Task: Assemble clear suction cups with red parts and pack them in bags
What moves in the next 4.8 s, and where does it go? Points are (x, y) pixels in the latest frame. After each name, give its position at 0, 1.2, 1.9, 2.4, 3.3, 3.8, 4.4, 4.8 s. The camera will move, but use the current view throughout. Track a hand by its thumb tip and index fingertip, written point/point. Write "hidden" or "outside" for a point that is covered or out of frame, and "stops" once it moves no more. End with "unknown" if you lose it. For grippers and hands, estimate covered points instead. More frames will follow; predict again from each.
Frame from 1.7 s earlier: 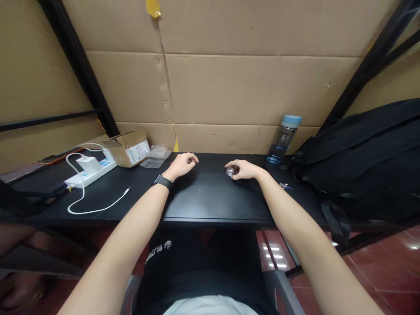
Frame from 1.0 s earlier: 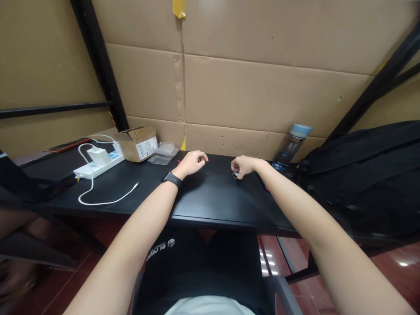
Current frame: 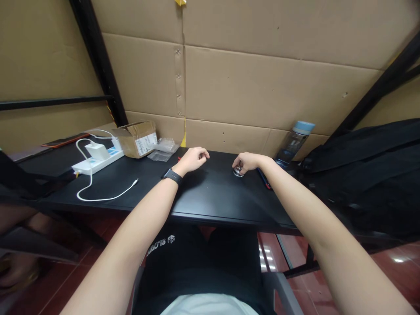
left hand: (204, 158)/(208, 159) (204, 162)/(210, 158) (221, 175)/(219, 167) (221, 175)/(219, 167) (220, 175)/(218, 166) (219, 175)/(218, 167) (189, 163)/(188, 161) (189, 162)/(189, 163)
right hand: (242, 175)/(233, 169) (206, 194)/(202, 180) (225, 169)/(228, 163) (224, 169)/(228, 164) (219, 170)/(227, 161) (222, 170)/(225, 162) (234, 177)/(231, 168) (234, 175)/(231, 168)

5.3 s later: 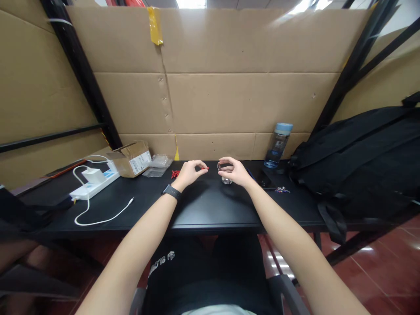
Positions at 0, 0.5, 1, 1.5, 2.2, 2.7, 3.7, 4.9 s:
clear suction cup: (220, 166) (214, 171) (213, 170) (215, 172) (216, 173) (217, 172) (214, 178) (209, 182)
small red plastic part: (207, 168) (212, 171) (210, 168) (213, 171) (215, 173) (216, 174) (217, 178) (209, 178)
left hand: (208, 170)/(207, 170) (213, 172)/(213, 172) (211, 170)/(212, 170) (213, 172)/(213, 173) (215, 173)/(215, 174) (214, 173)/(216, 169) (214, 185)/(215, 175) (187, 175)/(187, 178)
right hand: (219, 174)/(220, 162) (213, 179)/(214, 168) (212, 177)/(214, 167) (215, 173)/(215, 173) (218, 174)/(216, 177) (217, 174)/(218, 177) (221, 177)/(221, 179) (230, 181)/(225, 174)

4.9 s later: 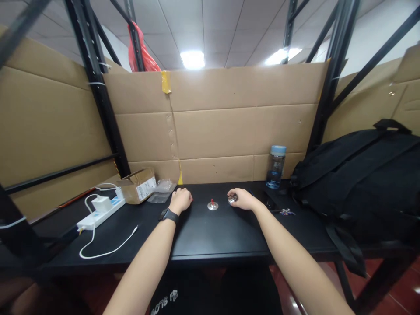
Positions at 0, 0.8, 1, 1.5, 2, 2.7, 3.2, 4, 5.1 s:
clear suction cup: (232, 199) (231, 199) (232, 199) (231, 198) (217, 192) (208, 190) (207, 192) (210, 191) (213, 200)
small red plastic part: hidden hidden (203, 194) (205, 195) (212, 194) (207, 190) (206, 191) (210, 191) (213, 196)
left hand: (190, 199)/(190, 202) (203, 194)/(204, 194) (204, 194)/(204, 194) (205, 195)/(206, 195) (212, 196)/(210, 196) (207, 193)/(207, 192) (206, 193)/(207, 193) (209, 192)/(208, 192) (212, 201)/(213, 198)
right hand: (233, 204)/(227, 196) (233, 203)/(230, 198) (234, 204)/(230, 197) (231, 200)/(229, 195) (218, 201)/(216, 187) (207, 200)/(208, 186) (207, 200)/(210, 190) (210, 193)/(210, 194) (214, 196)/(215, 198)

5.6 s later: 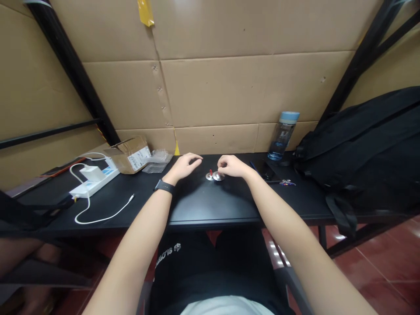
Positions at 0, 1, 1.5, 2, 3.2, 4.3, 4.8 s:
clear suction cup: (210, 177) (210, 177) (210, 177) (210, 177) (212, 177) hidden (208, 161)
clear suction cup: (218, 177) (218, 180) (219, 180) (218, 181) (221, 180) (217, 157) (213, 161)
small red plastic part: (219, 172) (220, 176) (220, 175) (219, 176) (222, 175) (220, 157) (215, 161)
small clear plastic bag: (161, 157) (160, 157) (179, 145) (210, 164) stops
left hand: (200, 162)/(203, 161) (156, 157)/(156, 157) (180, 150)/(183, 150) (197, 166)/(203, 168) (210, 174)/(211, 175) (204, 162)/(204, 164) (205, 160)/(204, 163)
right hand: (221, 170)/(220, 172) (223, 174)/(222, 177) (223, 175)/(222, 178) (223, 175)/(222, 177) (225, 178)/(223, 179) (222, 156)/(222, 158) (217, 159)/(217, 160)

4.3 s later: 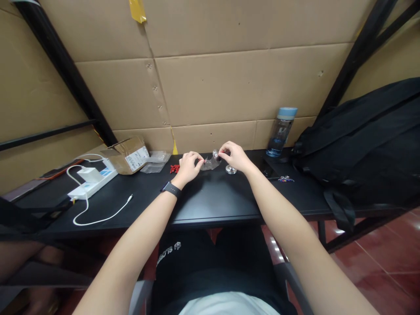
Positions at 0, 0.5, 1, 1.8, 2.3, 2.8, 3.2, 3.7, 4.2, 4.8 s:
clear suction cup: hidden (206, 159) (207, 160) (208, 162) (208, 162) (209, 161) (214, 178) (215, 178) stops
clear suction cup: (215, 155) (211, 159) (211, 160) (210, 162) (210, 161) (211, 161) (213, 156) (229, 184) (231, 183) (230, 168)
small red plastic part: (219, 155) (214, 159) (213, 160) hidden hidden hidden (210, 155) (229, 184) (231, 182) (232, 172)
left hand: (203, 161)/(202, 163) (203, 159)/(203, 161) (204, 160)/(204, 162) (206, 161)/(205, 164) (206, 160)/(205, 162) (206, 160)/(206, 161) (213, 175)/(215, 171) (208, 175)/(210, 169) (213, 172)/(216, 170) (216, 175)/(216, 177)
right hand: (220, 154)/(220, 156) (215, 157)/(215, 159) (214, 158)/(214, 159) (211, 161)/(212, 162) (209, 159)/(212, 159) (212, 161)/(208, 154) (216, 158)/(212, 152) (217, 166)/(212, 167) (228, 183)/(225, 175) (229, 169)/(225, 164)

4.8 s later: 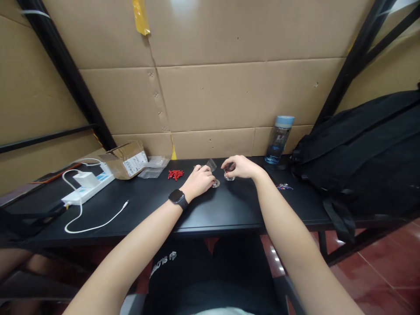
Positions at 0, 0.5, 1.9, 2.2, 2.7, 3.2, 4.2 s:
clear suction cup: (215, 183) (216, 183) (206, 168) (207, 168) (212, 166) (221, 166) hidden
clear suction cup: (228, 174) (229, 174) (209, 167) (209, 167) (214, 165) (223, 165) (215, 180)
small red plastic part: (231, 178) (232, 171) (211, 163) (215, 164) (221, 165) (226, 165) hidden
small clear plastic bag: (211, 165) (211, 165) (211, 165) (211, 165) (211, 165) (206, 171) (202, 175)
left hand: (215, 181)/(215, 184) (216, 182)/(215, 184) (205, 165)/(205, 168) (205, 165)/(205, 168) (206, 172)/(208, 166) (211, 182)/(214, 175) (205, 193)/(213, 189)
right hand: (228, 176)/(223, 170) (233, 177)/(231, 171) (208, 167)/(210, 164) (208, 168)/(206, 161) (212, 166)/(211, 157) (225, 172)/(219, 164) (217, 187)/(215, 182)

